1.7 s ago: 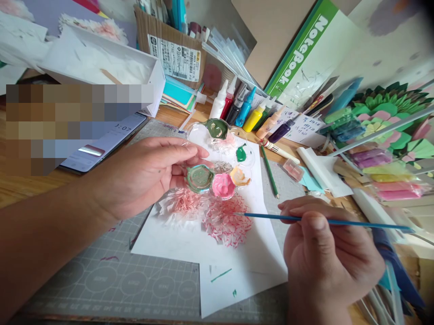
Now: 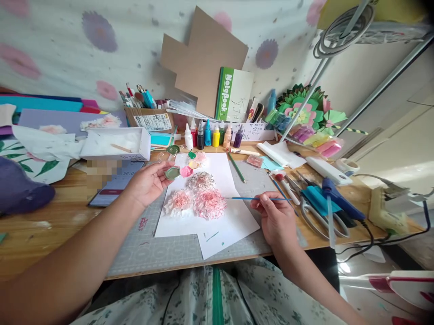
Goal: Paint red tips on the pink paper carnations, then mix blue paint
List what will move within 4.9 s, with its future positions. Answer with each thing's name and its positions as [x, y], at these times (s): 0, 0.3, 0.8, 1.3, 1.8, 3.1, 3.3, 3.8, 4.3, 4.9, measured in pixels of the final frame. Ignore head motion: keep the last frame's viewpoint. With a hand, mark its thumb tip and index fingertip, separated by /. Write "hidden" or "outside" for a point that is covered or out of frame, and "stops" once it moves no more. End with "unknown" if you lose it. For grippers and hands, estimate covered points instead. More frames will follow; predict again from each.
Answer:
thin blue paintbrush: [256, 199] [256, 200] [255, 201] [259, 201] [257, 197] [252, 175] [242, 171] [237, 170] [237, 169] [241, 169]
right hand: [262, 194]/[263, 199] [260, 196]/[261, 200] [259, 195]/[260, 201] [266, 195]/[266, 200] [263, 190]/[263, 196] [243, 173]/[244, 181] [233, 170]/[236, 178] [227, 169]/[231, 179] [227, 168]/[234, 180] [230, 171]/[236, 181]

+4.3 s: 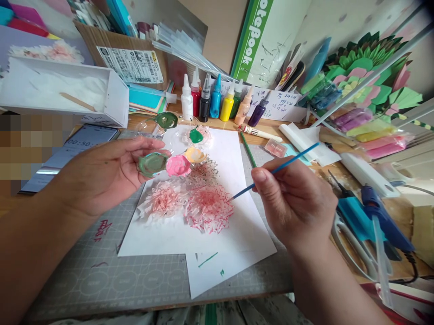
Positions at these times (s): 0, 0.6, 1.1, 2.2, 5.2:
thin blue paintbrush: [273, 172] [281, 174] [280, 171] [287, 177] [287, 161]
right hand: [254, 169]/[260, 189] [258, 174]/[264, 192] [257, 171]/[258, 181] [260, 177]/[261, 188] [267, 161]/[287, 187]

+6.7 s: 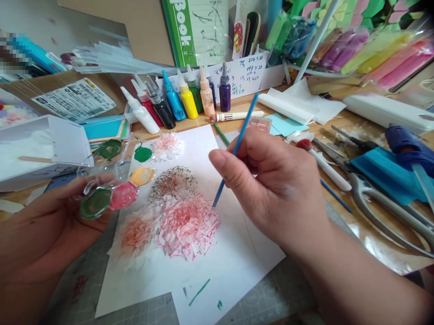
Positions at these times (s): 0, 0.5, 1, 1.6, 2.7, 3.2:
clear plastic paint palette: [116, 177] [117, 177] [116, 177] [118, 177] [124, 181] [126, 190]
thin blue paintbrush: [235, 152] [225, 161] [231, 164] [229, 165] [250, 143] [219, 184]
left hand: [88, 184]/[103, 170] [88, 185]/[102, 172] [83, 183]/[99, 173] [86, 183]/[98, 174] [96, 189]/[104, 178] [90, 193]/[112, 192]
right hand: [206, 153]/[243, 184] [201, 157]/[238, 185] [217, 148]/[238, 173] [219, 147]/[236, 170] [258, 117]/[257, 143] [211, 180]/[207, 189]

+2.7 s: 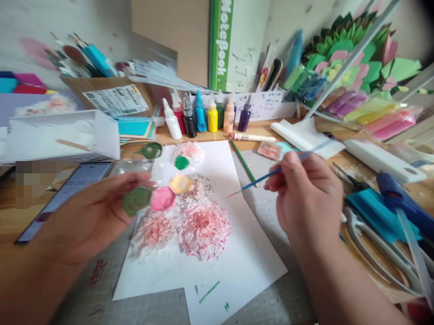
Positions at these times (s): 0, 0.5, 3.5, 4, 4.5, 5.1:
clear plastic paint palette: [155, 178] [170, 188] hidden [159, 178] [161, 182] [163, 183]
thin blue paintbrush: [278, 170] [262, 198] [299, 206] [314, 209] [304, 209] [293, 209]
left hand: [132, 181]/[141, 173] [145, 185]/[157, 187] unknown
right hand: [288, 152]/[283, 171] [254, 194]/[250, 199] [281, 204]/[275, 210] [309, 201]/[308, 208] unknown

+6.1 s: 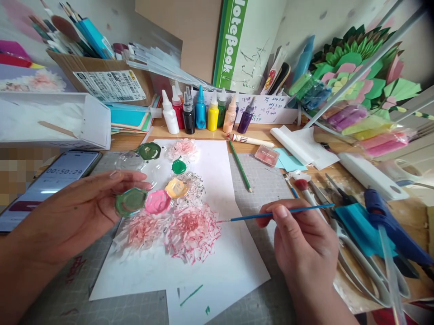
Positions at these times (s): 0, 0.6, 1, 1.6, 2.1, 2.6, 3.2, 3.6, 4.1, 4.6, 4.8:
clear plastic paint palette: [151, 178] [149, 176] [153, 176] [151, 176] [147, 173] [143, 173] [145, 174] stops
thin blue paintbrush: [277, 214] [277, 216] [267, 215] [268, 211] [272, 213] [273, 207] [277, 207] [278, 205] [274, 213] [268, 213] [265, 211]
left hand: [125, 177]/[135, 173] [121, 177]/[134, 173] [124, 178]/[135, 172] [123, 179]/[133, 171] [119, 176]/[132, 168] [120, 173]/[131, 169] [118, 171]/[129, 169] [119, 173]/[129, 170] [115, 171]/[127, 168] [119, 173]/[130, 172] [119, 172]/[131, 171]
right hand: [272, 209]/[266, 214] [279, 204]/[274, 216] [267, 203]/[264, 215] [272, 200]/[267, 213] [278, 196]/[274, 210] [275, 197]/[270, 207] [280, 197]/[274, 207] [283, 195]/[278, 204] [280, 197]/[276, 211] [273, 195]/[272, 212] [270, 195]/[272, 214]

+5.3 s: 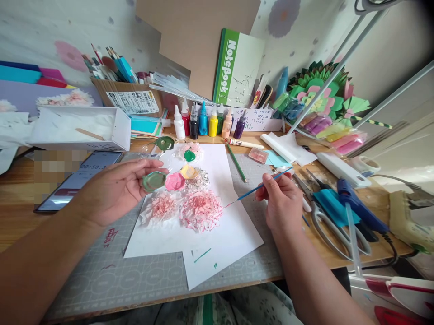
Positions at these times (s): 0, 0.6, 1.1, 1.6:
right hand: [264, 172]/[265, 190] [262, 173]/[263, 192] [270, 173]/[271, 187] [272, 177]/[274, 189]

